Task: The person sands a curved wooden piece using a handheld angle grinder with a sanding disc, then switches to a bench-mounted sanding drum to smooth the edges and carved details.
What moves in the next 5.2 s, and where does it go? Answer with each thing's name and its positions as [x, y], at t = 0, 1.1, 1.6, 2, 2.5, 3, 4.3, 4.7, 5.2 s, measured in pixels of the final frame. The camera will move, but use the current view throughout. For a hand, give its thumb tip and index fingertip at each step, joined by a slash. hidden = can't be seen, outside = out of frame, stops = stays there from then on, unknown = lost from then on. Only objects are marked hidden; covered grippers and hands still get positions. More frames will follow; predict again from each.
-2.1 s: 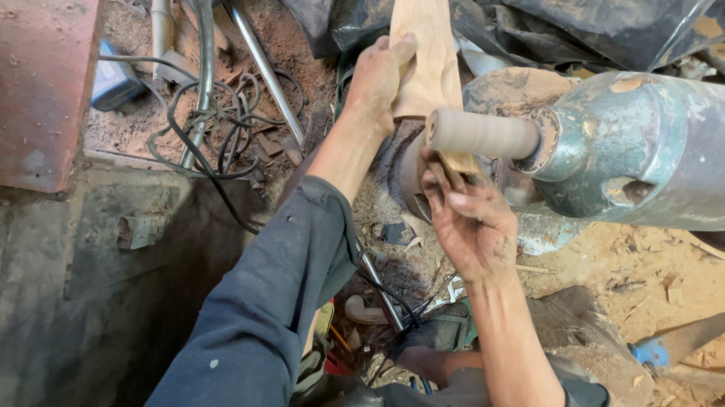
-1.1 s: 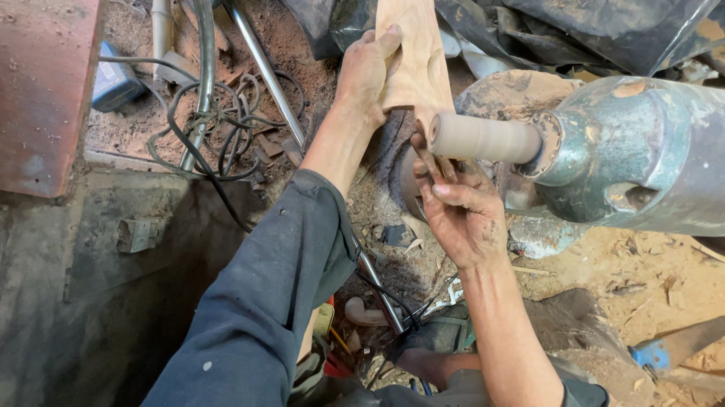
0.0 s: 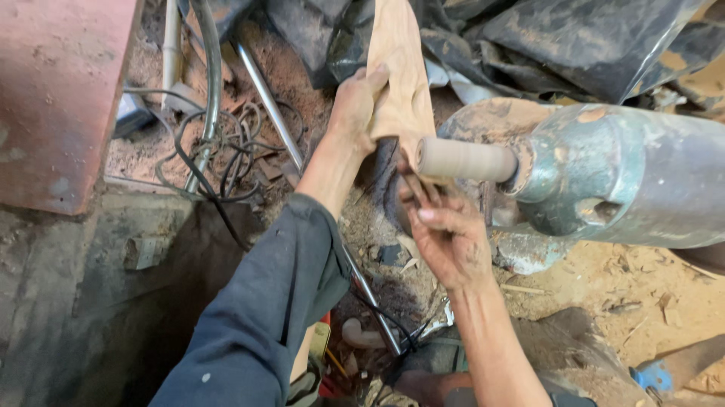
curved carved wooden piece: [401, 81] [403, 76] [417, 98] [415, 95] [419, 93] [416, 84] [430, 108] [429, 100] [390, 114]
left hand: [384, 68]/[394, 67] [386, 69]/[392, 68] [402, 103]/[407, 99] [399, 93]/[405, 92] [403, 93]/[408, 91] [399, 75]/[406, 75] [395, 104]/[412, 104] [394, 91]/[407, 103] [360, 104]/[372, 115]
right hand: [422, 217]/[419, 163] [439, 185]/[424, 163] [443, 229]/[433, 201] [442, 218]/[432, 189] [451, 215]/[441, 184] [449, 203]/[440, 174] [445, 227]/[437, 198] [444, 222]/[437, 193] [403, 238]/[398, 213]

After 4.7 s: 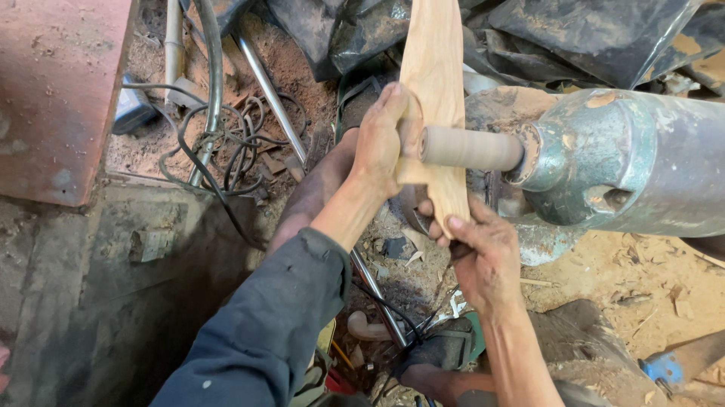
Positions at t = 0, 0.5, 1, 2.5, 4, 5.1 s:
curved carved wooden piece: [435, 96] [395, 111] [370, 113] [401, 81] [371, 115] [413, 95]
left hand: [399, 87]/[412, 100] [364, 100]/[376, 111] [342, 95]/[370, 98] [382, 70]/[393, 62] [367, 127]/[364, 123] [400, 86]/[410, 67]
right hand: [450, 221]/[443, 191] [408, 236]/[403, 211] [390, 243]/[394, 213] [405, 183]/[402, 166] [360, 236]/[389, 177] [409, 197]/[412, 163]

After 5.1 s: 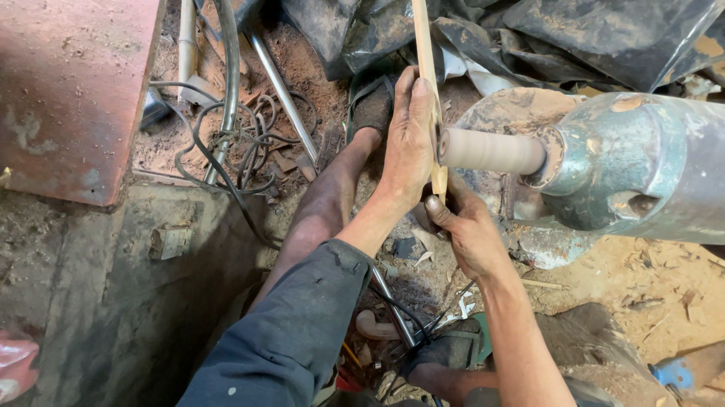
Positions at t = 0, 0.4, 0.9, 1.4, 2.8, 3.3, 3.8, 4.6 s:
curved carved wooden piece: [433, 96] [434, 98] [437, 109] [435, 131] [419, 136] [338, 286] [377, 232] [439, 208]
left hand: [421, 87]/[430, 67] [421, 85]/[433, 66] [423, 111]/[441, 94] [421, 140]/[442, 123] [398, 146]/[423, 137] [192, 304]/[259, 233] [289, 128]/[354, 123] [413, 92]/[445, 109]
right hand: [426, 202]/[428, 166] [427, 204]/[436, 166] [416, 232]/[440, 188] [409, 257]/[434, 213] [406, 275]/[425, 222] [408, 303]/[381, 231] [380, 294]/[417, 239] [420, 268]/[451, 210]

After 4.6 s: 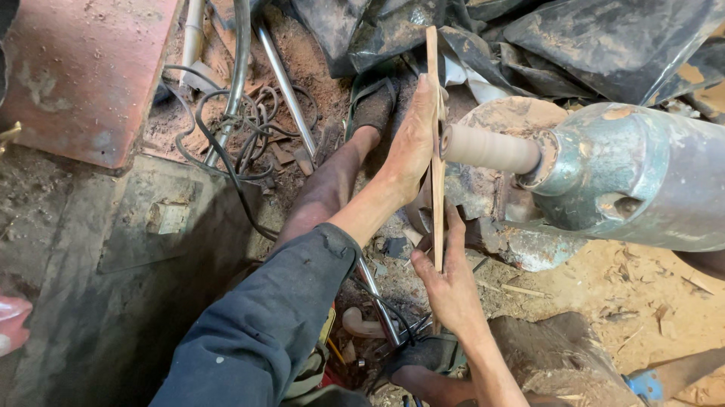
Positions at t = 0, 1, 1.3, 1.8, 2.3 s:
curved carved wooden piece: [437, 198] [431, 216] [429, 192] [423, 230] [408, 235]
left hand: [420, 84]/[449, 104] [436, 105]/[458, 120] [435, 81]/[455, 100] [421, 126]/[446, 157] [348, 129]/[398, 128]
right hand: [415, 254]/[448, 201] [403, 279]/[438, 224] [398, 251]/[433, 200] [390, 287]/[434, 241] [381, 306]/[442, 244]

